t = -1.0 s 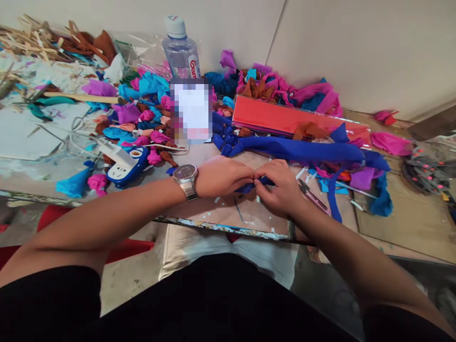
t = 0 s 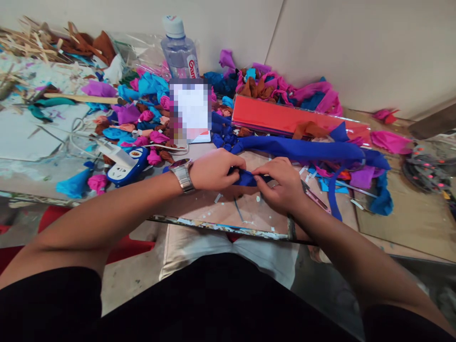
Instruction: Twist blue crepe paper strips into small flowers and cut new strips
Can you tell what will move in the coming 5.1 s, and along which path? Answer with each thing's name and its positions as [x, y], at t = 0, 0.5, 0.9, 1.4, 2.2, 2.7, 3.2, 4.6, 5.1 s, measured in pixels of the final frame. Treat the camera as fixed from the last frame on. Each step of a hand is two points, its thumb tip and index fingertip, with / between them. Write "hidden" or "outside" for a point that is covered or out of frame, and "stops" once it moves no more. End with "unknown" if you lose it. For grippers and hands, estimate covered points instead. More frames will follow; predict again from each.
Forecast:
short blue crepe paper strip: [245, 179] [245, 182] [240, 187] [225, 194] [247, 186] [244, 185] [240, 187] [219, 194] [218, 193]
left hand: [237, 173]/[242, 176] [245, 177]/[245, 181] [245, 179]/[243, 185] [249, 180]/[241, 185] [248, 179]/[246, 180] [243, 180]/[241, 182] [241, 182]/[238, 187] [245, 189]/[244, 197] [249, 184]/[245, 194]
right hand: [256, 177]/[253, 175] [252, 178]/[251, 176] [252, 180]/[250, 180] [253, 182]/[250, 182] [254, 180]/[253, 181] [257, 181]/[257, 182] [256, 184]/[257, 184] [250, 184]/[246, 183] [252, 186]/[245, 184]

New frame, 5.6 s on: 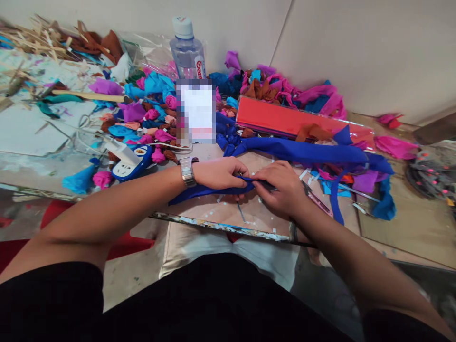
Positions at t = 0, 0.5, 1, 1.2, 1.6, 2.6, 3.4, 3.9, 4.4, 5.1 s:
short blue crepe paper strip: [219, 191] [217, 196] [218, 193] [217, 192] [238, 189] [246, 190] [240, 183] [245, 197] [239, 191] [221, 192]
left hand: [248, 189]/[247, 191] [250, 194]/[250, 196] [253, 193]/[249, 193] [251, 192]/[247, 194] [241, 188]/[239, 193] [245, 185]/[244, 188] [230, 173]/[233, 180] [243, 191]/[240, 195] [244, 183]/[241, 188] [246, 188]/[242, 192]
right hand: [255, 184]/[251, 181] [255, 185]/[251, 186] [254, 185]/[250, 180] [255, 184]/[252, 182] [252, 185]/[250, 181] [252, 186]/[251, 185] [260, 183]/[259, 184] [253, 193]/[251, 193] [255, 182]/[250, 178] [250, 184]/[249, 183]

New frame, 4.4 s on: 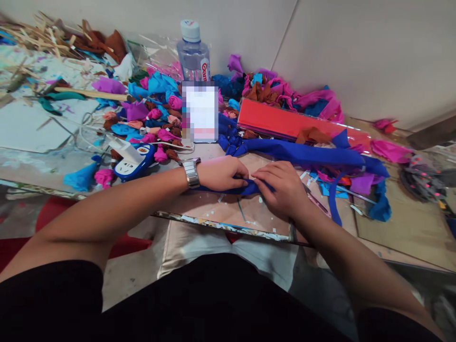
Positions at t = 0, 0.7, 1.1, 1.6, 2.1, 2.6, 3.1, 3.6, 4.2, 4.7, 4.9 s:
short blue crepe paper strip: [241, 191] [223, 192] [215, 193] [214, 194] [214, 194] [215, 191] [235, 190] [244, 190] [250, 187] stops
left hand: [246, 183]/[242, 188] [247, 188]/[243, 192] [248, 188]/[246, 194] [251, 185]/[244, 189] [253, 182]/[245, 188] [250, 184]/[246, 186] [251, 180]/[247, 184] [251, 181]/[246, 186] [253, 180]/[249, 183] stops

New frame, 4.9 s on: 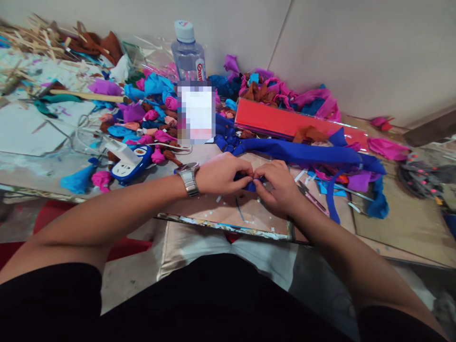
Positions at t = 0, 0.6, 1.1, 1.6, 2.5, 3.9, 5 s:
short blue crepe paper strip: [249, 186] [250, 184] [251, 185] [250, 186] [214, 188] stops
left hand: [250, 179]/[250, 182] [250, 178]/[248, 181] [250, 178]/[248, 180] [249, 180]/[248, 182] [238, 179]/[238, 184] [247, 188]/[247, 191] [250, 183]/[242, 187]

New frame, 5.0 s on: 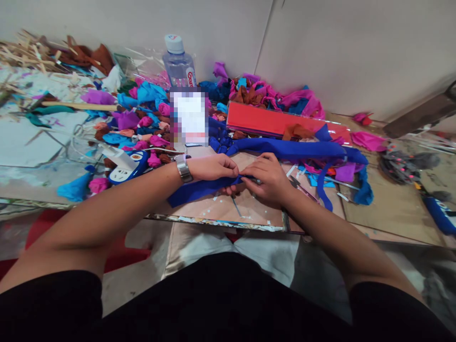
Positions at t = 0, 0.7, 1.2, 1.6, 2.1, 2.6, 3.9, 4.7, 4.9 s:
short blue crepe paper strip: [208, 188] [208, 187] [240, 177] [243, 179] [244, 179] [236, 174] [242, 176] [199, 189] [205, 193]

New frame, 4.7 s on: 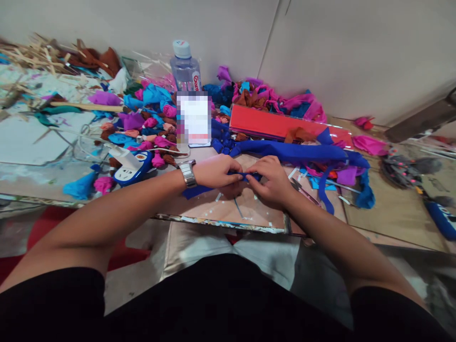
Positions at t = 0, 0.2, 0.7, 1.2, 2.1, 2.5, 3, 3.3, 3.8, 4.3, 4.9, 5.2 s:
short blue crepe paper strip: [202, 189] [208, 193] [210, 192] [211, 192] [210, 192] [214, 193] [213, 193] [210, 194] [203, 195] [255, 174] stops

